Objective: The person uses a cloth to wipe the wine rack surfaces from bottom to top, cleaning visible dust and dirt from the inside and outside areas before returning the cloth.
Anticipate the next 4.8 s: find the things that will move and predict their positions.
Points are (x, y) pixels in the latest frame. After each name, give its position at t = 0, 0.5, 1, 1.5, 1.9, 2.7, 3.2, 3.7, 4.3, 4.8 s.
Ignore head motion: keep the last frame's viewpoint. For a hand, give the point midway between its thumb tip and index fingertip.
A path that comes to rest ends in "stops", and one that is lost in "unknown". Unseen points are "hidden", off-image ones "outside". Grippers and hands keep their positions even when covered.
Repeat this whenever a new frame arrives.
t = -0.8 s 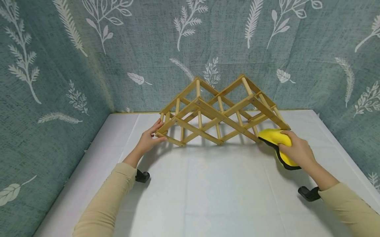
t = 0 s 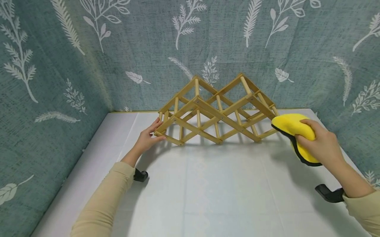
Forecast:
yellow cloth with black trim: (298, 134) (242, 152) (231, 146) (240, 140) (224, 153) (248, 133) (226, 151) (239, 143) (262, 130) (269, 131)
right hand: (292, 128) (235, 146) (226, 140) (235, 137) (219, 146) (244, 132) (220, 145) (233, 138) (258, 124) (266, 124)

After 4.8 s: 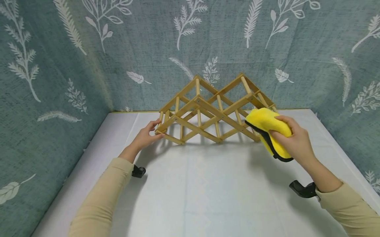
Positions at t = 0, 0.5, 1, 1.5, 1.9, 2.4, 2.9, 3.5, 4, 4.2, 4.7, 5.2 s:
yellow cloth with black trim: (270, 130) (262, 130) (281, 118) (254, 140) (267, 129) (256, 136) (212, 149) (188, 149) (200, 144) (199, 150) (192, 146) (207, 144)
right hand: (266, 124) (259, 123) (277, 116) (252, 132) (265, 121) (254, 129) (207, 143) (184, 144) (196, 140) (194, 146) (187, 141) (203, 139)

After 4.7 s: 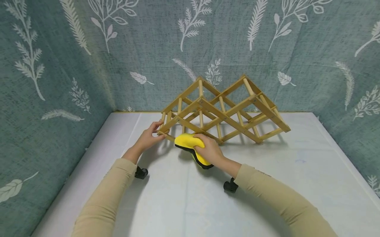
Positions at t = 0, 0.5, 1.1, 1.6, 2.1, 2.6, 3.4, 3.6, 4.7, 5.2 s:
yellow cloth with black trim: (194, 147) (209, 145) (215, 135) (215, 139) (211, 136) (221, 134) (242, 117) (250, 114) (248, 114) (283, 123)
right hand: (189, 142) (205, 140) (212, 128) (211, 133) (208, 130) (218, 128) (240, 110) (249, 106) (247, 108) (281, 116)

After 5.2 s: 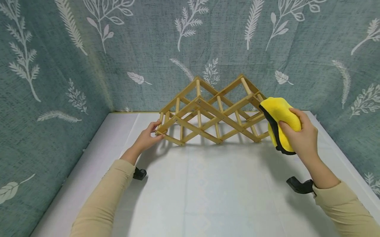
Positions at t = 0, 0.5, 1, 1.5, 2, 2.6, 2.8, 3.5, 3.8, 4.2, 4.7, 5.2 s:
yellow cloth with black trim: (280, 122) (294, 138) (283, 135) (266, 124) (253, 121) (280, 145) (282, 142) (269, 129) (265, 125) (255, 116) (255, 115) (269, 150)
right hand: (279, 115) (294, 129) (282, 127) (266, 116) (251, 113) (274, 139) (277, 138) (265, 126) (261, 120) (252, 110) (252, 113) (260, 143)

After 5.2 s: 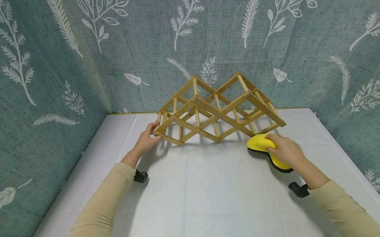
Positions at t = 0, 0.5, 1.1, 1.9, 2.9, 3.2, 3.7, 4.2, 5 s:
yellow cloth with black trim: (268, 149) (256, 141) (233, 129) (209, 114) (260, 151) (253, 144) (225, 129) (206, 115) (220, 147)
right hand: (259, 142) (249, 136) (228, 125) (205, 109) (251, 143) (246, 137) (221, 124) (201, 109) (212, 141)

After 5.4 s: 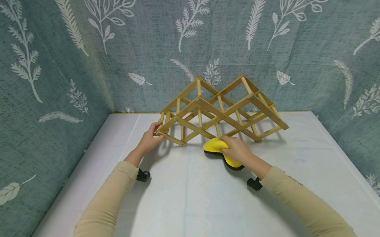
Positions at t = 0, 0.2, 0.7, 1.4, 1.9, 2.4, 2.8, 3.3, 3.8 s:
yellow cloth with black trim: (222, 150) (216, 147) (199, 137) (189, 123) (221, 151) (215, 146) (198, 138) (185, 127) (192, 135)
right hand: (214, 144) (208, 140) (194, 130) (187, 119) (214, 144) (210, 139) (194, 132) (183, 121) (189, 130)

